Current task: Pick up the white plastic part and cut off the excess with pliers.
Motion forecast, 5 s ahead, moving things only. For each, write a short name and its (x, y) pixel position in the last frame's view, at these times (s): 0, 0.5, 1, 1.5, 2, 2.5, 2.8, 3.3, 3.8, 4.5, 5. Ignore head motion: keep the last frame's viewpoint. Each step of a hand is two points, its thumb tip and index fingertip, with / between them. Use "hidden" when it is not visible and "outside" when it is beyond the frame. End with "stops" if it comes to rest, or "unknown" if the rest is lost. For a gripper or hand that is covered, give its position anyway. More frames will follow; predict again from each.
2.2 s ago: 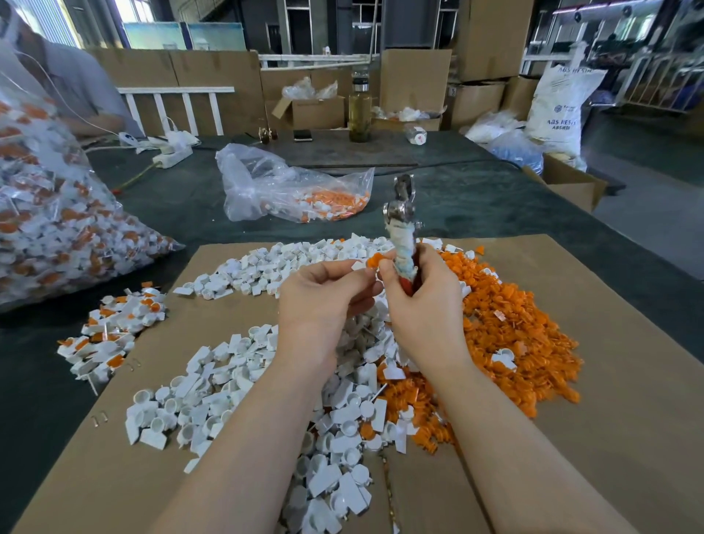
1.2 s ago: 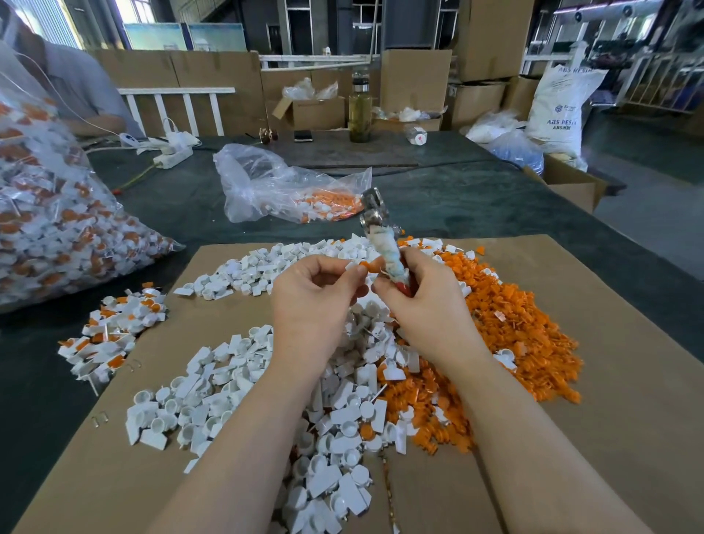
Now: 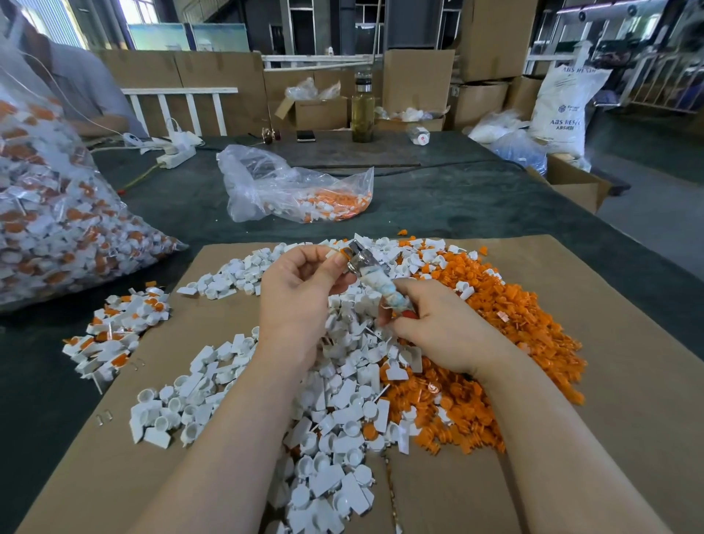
pliers with taped red handles: (377, 280) (416, 257) (441, 260) (431, 286) (434, 259) (425, 237) (427, 237) (421, 239) (425, 232) (395, 243) (421, 231)
white plastic part: hidden hidden hidden hidden hidden hidden hidden (351, 303) (374, 272) (365, 278) (363, 270)
orange plastic insert: hidden hidden hidden hidden hidden (397, 275) (397, 274) (392, 277) (385, 270) (371, 282) (385, 265)
left hand: (338, 259)/(342, 258) (185, 311)/(190, 303) (199, 283)/(195, 273) (293, 302)/(289, 309) (290, 303)/(302, 296) (326, 277)/(329, 267) (334, 277)/(341, 265) (352, 304)/(358, 291) (372, 266)/(387, 261) (367, 262)/(365, 262) (373, 277)/(365, 271)
right hand: (384, 318)/(375, 317) (417, 290)/(426, 293) (448, 293)/(453, 294) (450, 314)/(457, 317) (428, 282)/(437, 289) (401, 262)/(415, 286) (401, 261)/(404, 277) (397, 265)/(396, 272) (391, 262)/(388, 261) (376, 273)/(370, 270) (391, 260)/(395, 265)

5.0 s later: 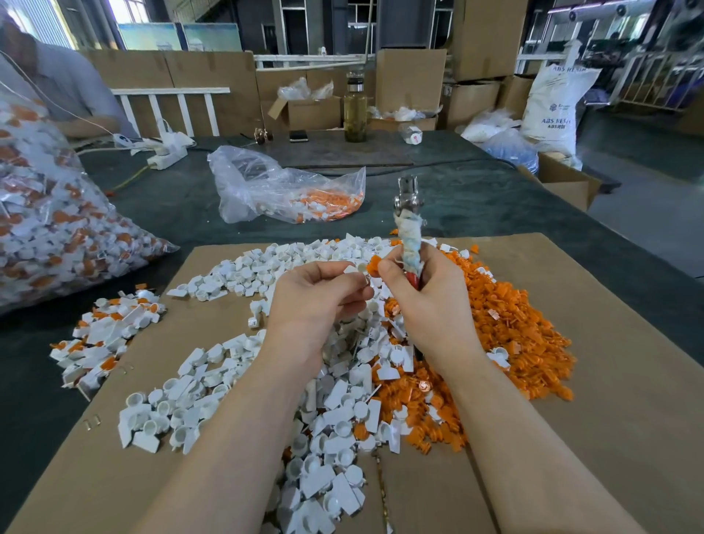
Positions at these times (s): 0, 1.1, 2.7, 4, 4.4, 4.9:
pliers with taped red handles: (409, 230) (393, 238) (377, 278) (418, 265) (439, 268) (428, 286)
white plastic part: (352, 270) (359, 265) (329, 252) hidden hidden hidden
orange plastic insert: (374, 264) (371, 264) (340, 253) hidden hidden hidden
left hand: (363, 276)/(355, 270) (366, 275)/(361, 264) (332, 253)/(334, 251) unknown
right hand: (380, 259)/(384, 264) (372, 269)/(385, 265) (369, 320)/(365, 303) (423, 290)/(433, 301) (451, 301)/(457, 299) (444, 317)/(449, 316)

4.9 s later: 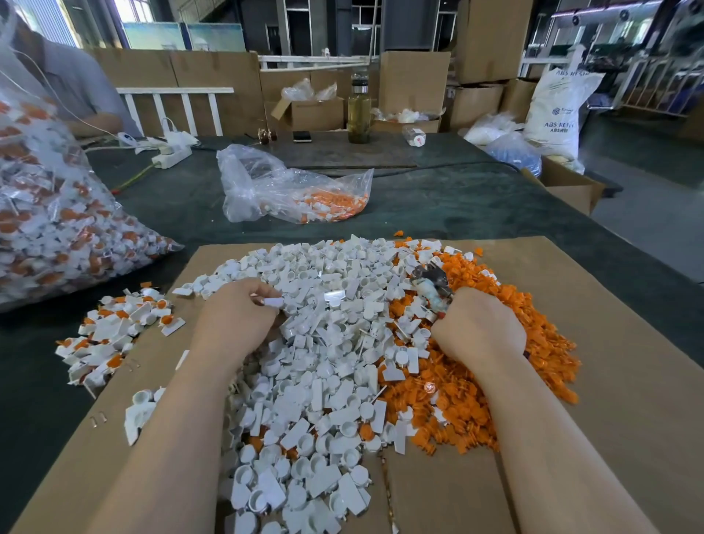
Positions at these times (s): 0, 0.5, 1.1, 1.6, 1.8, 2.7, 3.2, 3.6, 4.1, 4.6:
pliers with taped red handles: (432, 288) (433, 284) (423, 246) (410, 236) (408, 237) (407, 239) (404, 240) (399, 242) (383, 247) (387, 278)
white plastic part: (272, 302) (311, 268) (356, 271) (363, 272) (366, 268) (370, 265) (370, 267) (371, 269) (358, 269) (339, 254)
orange plastic insert: hidden hidden hidden (377, 268) (378, 265) (383, 264) (382, 264) (382, 267) (370, 269) (351, 255)
left hand: (268, 306)/(279, 297) (323, 275)/(314, 271) (366, 275)/(355, 274) (370, 277)/(364, 277) (374, 277)/(368, 275) (379, 272)/(373, 270) (379, 273)/(373, 270) (377, 276)/(375, 273) (371, 266)/(361, 273) (344, 259)/(342, 256)
right hand: (449, 320)/(454, 319) (442, 308)/(458, 301) (412, 274)/(419, 280) (383, 266)/(387, 264) (384, 264)/(393, 264) (382, 265)/(397, 268) (384, 270)/(398, 271) (381, 273)/(395, 272) (376, 283)/(377, 272) (381, 318)/(383, 311)

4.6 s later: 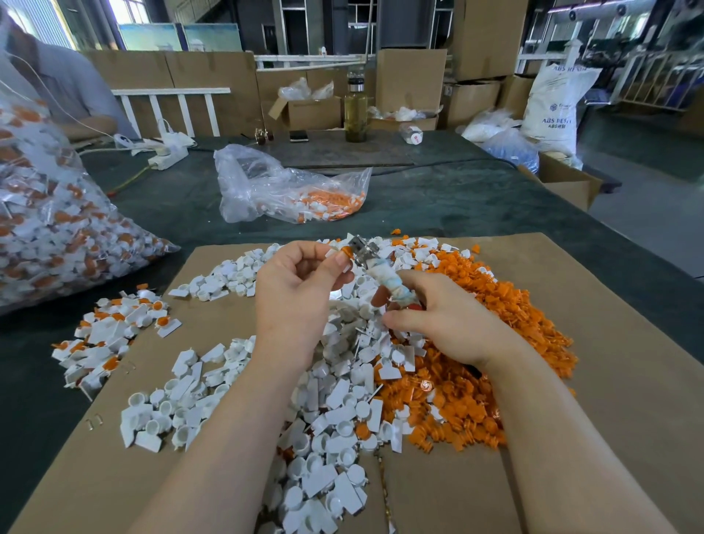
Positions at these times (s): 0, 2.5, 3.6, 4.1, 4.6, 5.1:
pliers with taped red handles: (384, 275) (439, 286) (434, 250) (410, 239) (415, 233) (400, 239)
white plastic part: hidden hidden (314, 260) (349, 266) (352, 261) (367, 261)
left hand: (340, 257)/(338, 254) (161, 258)/(164, 246) (321, 257)/(316, 265) (350, 278)/(357, 264) (360, 266)/(350, 261) (370, 265)/(369, 258)
right hand: (377, 315)/(380, 308) (448, 314)/(464, 308) (422, 274)/(434, 275) (391, 269)/(389, 261) (384, 264)/(390, 263) (378, 263)/(389, 261)

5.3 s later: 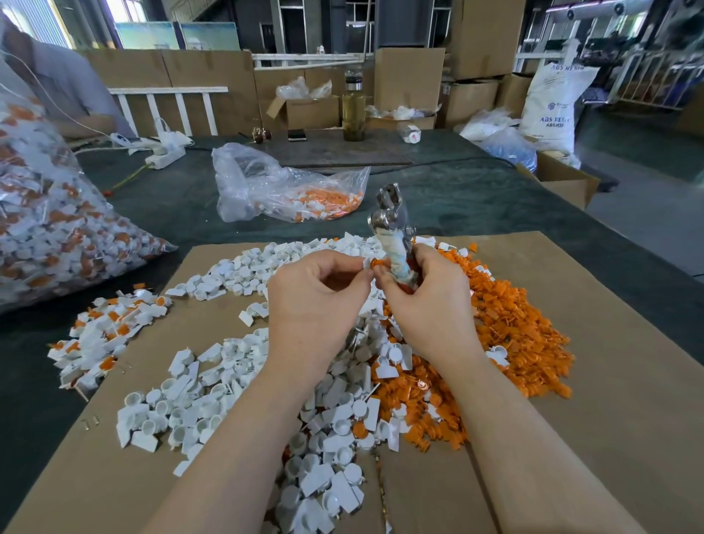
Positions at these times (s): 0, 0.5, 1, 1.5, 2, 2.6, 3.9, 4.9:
pliers with taped red handles: (394, 239) (380, 245) (383, 258) (373, 277) (366, 275) (391, 270) (434, 249) (412, 243)
white plastic part: (366, 263) (362, 268) (334, 249) (325, 245) (321, 245) hidden hidden hidden
orange plastic insert: (377, 263) (372, 268) (346, 250) (336, 245) (333, 246) hidden hidden hidden
left hand: (370, 267)/(371, 260) (369, 269)/(369, 270) (341, 255)/(337, 252) (333, 250)/(331, 248) (330, 251)/(327, 251) (142, 313)/(166, 299) (279, 265)/(277, 259) (287, 295)/(289, 292)
right hand: (373, 264)/(386, 264) (374, 281)/(380, 278) (373, 301)/(379, 292) (365, 316)/(363, 310) (371, 311)/(365, 309) (398, 298)/(406, 299) (457, 286)/(468, 269) (412, 280)/(413, 279)

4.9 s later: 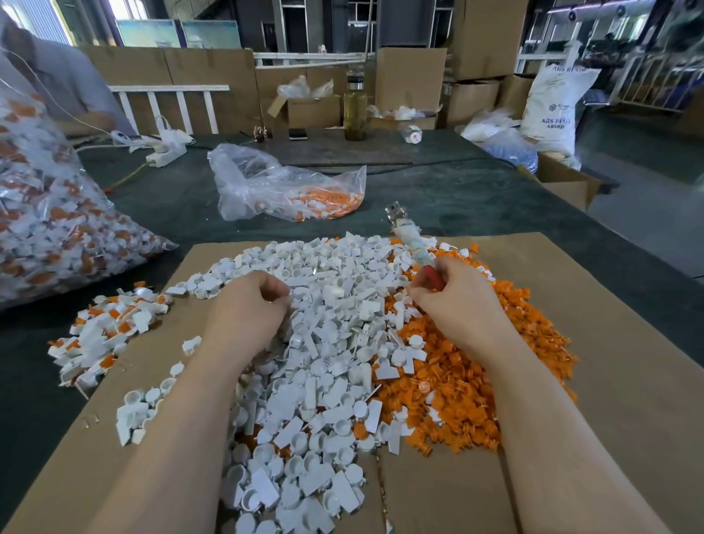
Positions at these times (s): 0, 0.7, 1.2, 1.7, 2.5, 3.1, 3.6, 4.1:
pliers with taped red handles: (414, 243) (390, 281) (427, 227) (427, 215) (430, 220) (424, 221) (401, 225) (396, 243)
white plastic part: hidden (317, 272) (349, 274) (368, 276) (366, 266) (365, 261) (355, 262) (327, 252)
orange plastic insert: hidden hidden hidden hidden (378, 260) (376, 258) (366, 261) (339, 251)
left hand: (288, 294)/(290, 291) (318, 275)/(316, 271) (355, 276)/(346, 269) (368, 274)/(367, 273) (372, 270)/(371, 272) (371, 269)/(366, 266) (361, 261)/(354, 268) (333, 252)/(333, 254)
right hand: (413, 280)/(414, 280) (402, 313)/(416, 309) (400, 276)/(406, 273) (377, 264)/(385, 256) (383, 258)/(395, 250) (378, 258)/(394, 257) (384, 269)/(377, 256) (390, 298)/(387, 287)

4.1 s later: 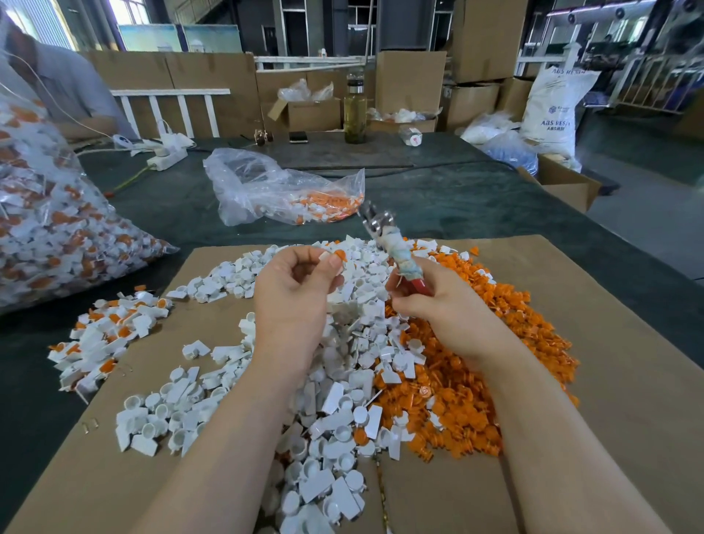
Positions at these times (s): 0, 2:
right hand: (390, 302)/(387, 291) (411, 284)/(421, 294)

